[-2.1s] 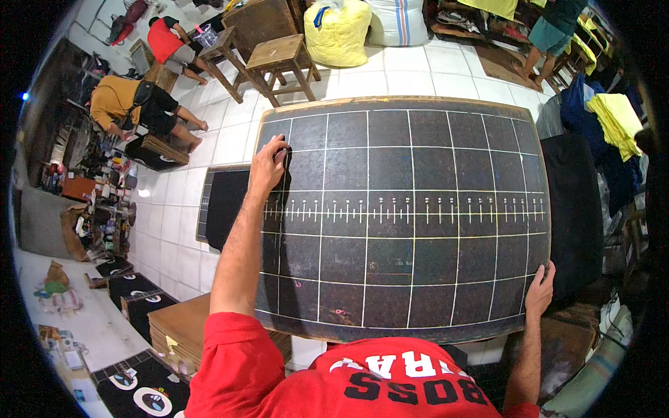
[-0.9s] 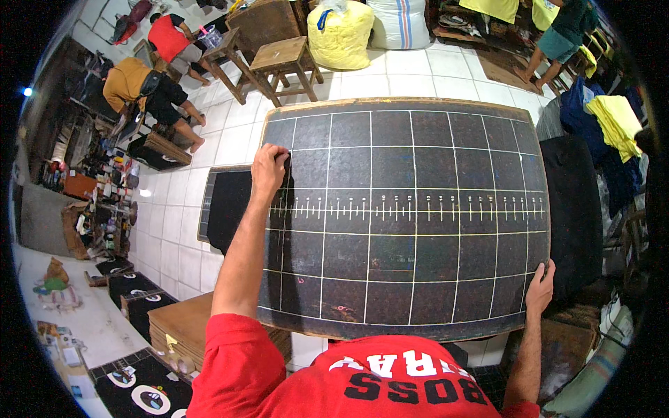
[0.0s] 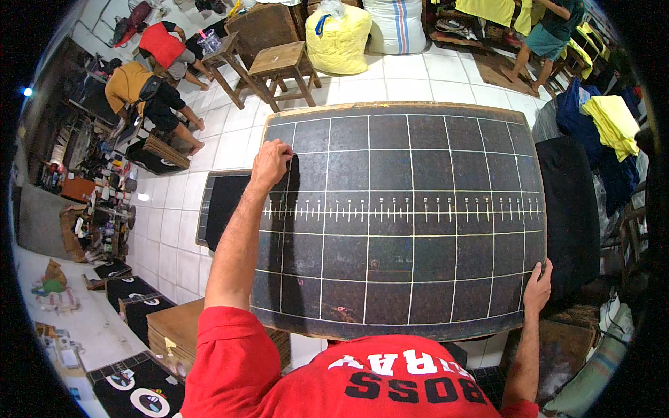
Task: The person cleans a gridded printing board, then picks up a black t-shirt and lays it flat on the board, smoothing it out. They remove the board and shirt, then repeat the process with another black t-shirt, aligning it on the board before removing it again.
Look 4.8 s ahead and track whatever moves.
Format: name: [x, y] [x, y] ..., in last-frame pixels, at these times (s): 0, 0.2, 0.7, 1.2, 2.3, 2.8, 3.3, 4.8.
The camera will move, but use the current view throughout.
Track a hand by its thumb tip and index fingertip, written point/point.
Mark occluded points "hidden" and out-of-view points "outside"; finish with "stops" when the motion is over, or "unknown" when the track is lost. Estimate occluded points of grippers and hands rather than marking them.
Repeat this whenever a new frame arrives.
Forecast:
left hand: [289, 156]/[289, 155] [288, 160]/[288, 160] [289, 159]/[288, 156] [289, 159]/[288, 158] [288, 159]/[288, 156] [287, 161]/[289, 161] [286, 169]/[287, 168] [244, 297]/[242, 296]

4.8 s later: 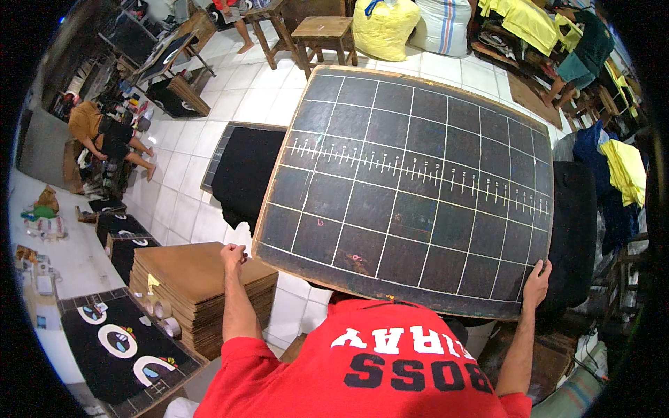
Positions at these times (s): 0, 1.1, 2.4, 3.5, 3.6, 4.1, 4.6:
left hand: [243, 244]/[240, 243] [294, 193]/[284, 168] [297, 201]/[286, 174] [296, 201]/[286, 175] [297, 201]/[287, 175] [286, 195]/[288, 176] [289, 199]/[287, 175]
right hand: [540, 261]/[548, 260] [412, 235]/[415, 232] [327, 194]/[329, 189] [321, 216]/[322, 213] [325, 211]/[326, 207] [303, 237]/[305, 211] [331, 191]/[337, 164]

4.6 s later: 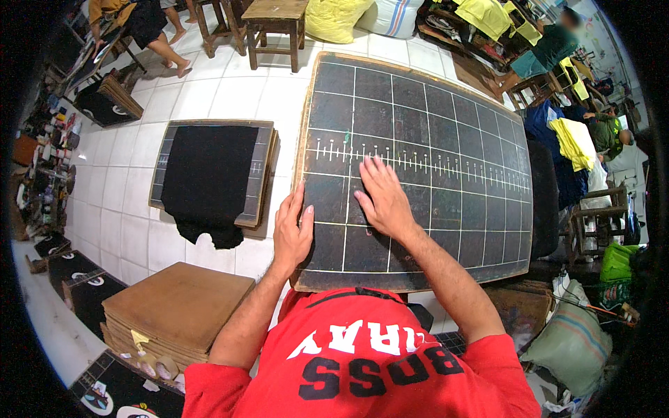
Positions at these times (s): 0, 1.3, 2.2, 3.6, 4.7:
left hand: [309, 210]/[300, 183] [310, 211]/[301, 184] [311, 211]/[301, 184] [310, 211]/[301, 183] [352, 238]/[343, 199]
right hand: [358, 194]/[362, 165] [356, 157]/[356, 154] [358, 156]/[357, 154] [344, 221]/[348, 221] [429, 206]/[430, 197]

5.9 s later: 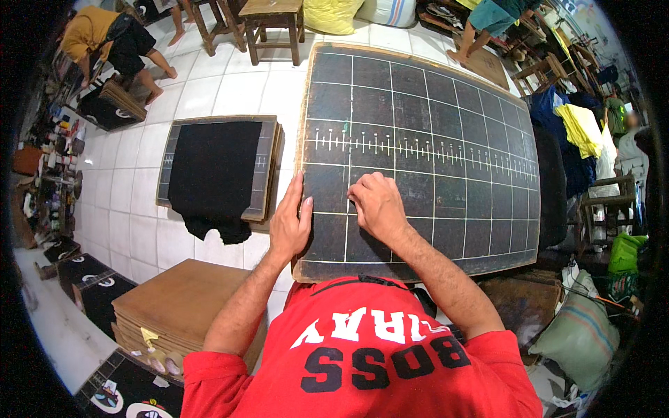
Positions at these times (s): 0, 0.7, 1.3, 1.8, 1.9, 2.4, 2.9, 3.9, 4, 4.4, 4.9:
left hand: [308, 200]/[298, 172] [308, 200]/[299, 173] [308, 201]/[298, 173] [308, 200]/[298, 173] [308, 200]/[298, 173] [363, 250]/[381, 226] [332, 235]/[331, 210] [340, 216]/[339, 211] [340, 217]/[339, 212] [339, 218]/[338, 212] [306, 231]/[299, 231]
right hand: [355, 198]/[354, 195] [357, 203]/[356, 200] [354, 205]/[353, 201] [352, 219]/[353, 215] [353, 224]/[353, 221] [468, 211]/[464, 211] [485, 225]/[497, 220] stops

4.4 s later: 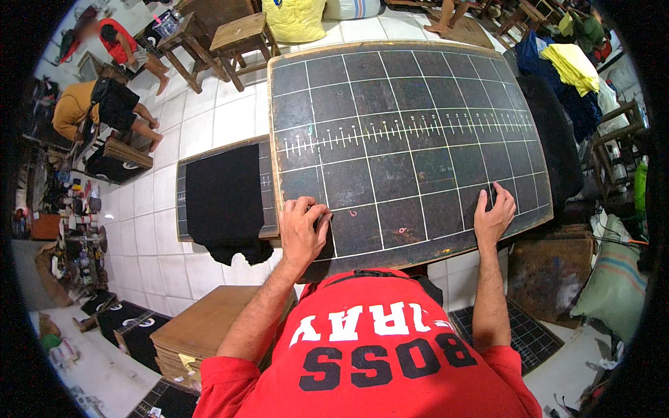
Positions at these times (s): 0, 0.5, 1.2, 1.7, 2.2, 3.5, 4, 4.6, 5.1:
left hand: [328, 217]/[325, 211] [299, 235]/[292, 236] [309, 242]/[288, 214] [342, 240]/[332, 208] [344, 238]/[325, 206] [239, 236]/[235, 235] [275, 244]/[272, 242] [277, 218]/[271, 228] [268, 222]/[268, 233]
right hand: [484, 193]/[496, 183] [484, 193]/[496, 184] [484, 191]/[497, 183] [484, 189]/[498, 179] [482, 187]/[497, 178] [534, 186]/[545, 182] [538, 185]/[542, 183] [540, 171]/[538, 169] [533, 166]/[531, 168]

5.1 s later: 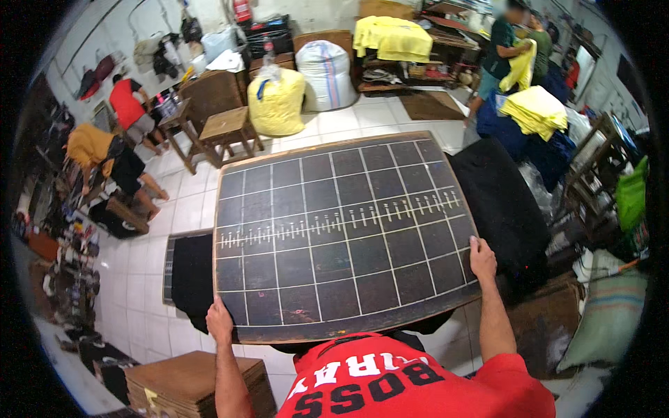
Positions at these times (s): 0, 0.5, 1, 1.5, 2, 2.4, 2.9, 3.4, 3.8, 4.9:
left hand: [215, 296]/[219, 305] [218, 294]/[209, 295] [322, 328]/[307, 301] [259, 277]/[233, 269] [229, 306]/[207, 305] [325, 287]/[295, 272] [346, 277]/[324, 260] [346, 277]/[325, 259] [342, 272]/[323, 256] [345, 284]/[325, 266]
right hand: [474, 238]/[476, 240] [398, 282]/[421, 257] [344, 325]/[351, 297] [424, 279]/[432, 256] [449, 259]/[456, 235] [449, 260]/[456, 237] [449, 261]/[456, 237] [448, 260]/[456, 237] [444, 265]/[455, 242] [452, 385]/[452, 385]

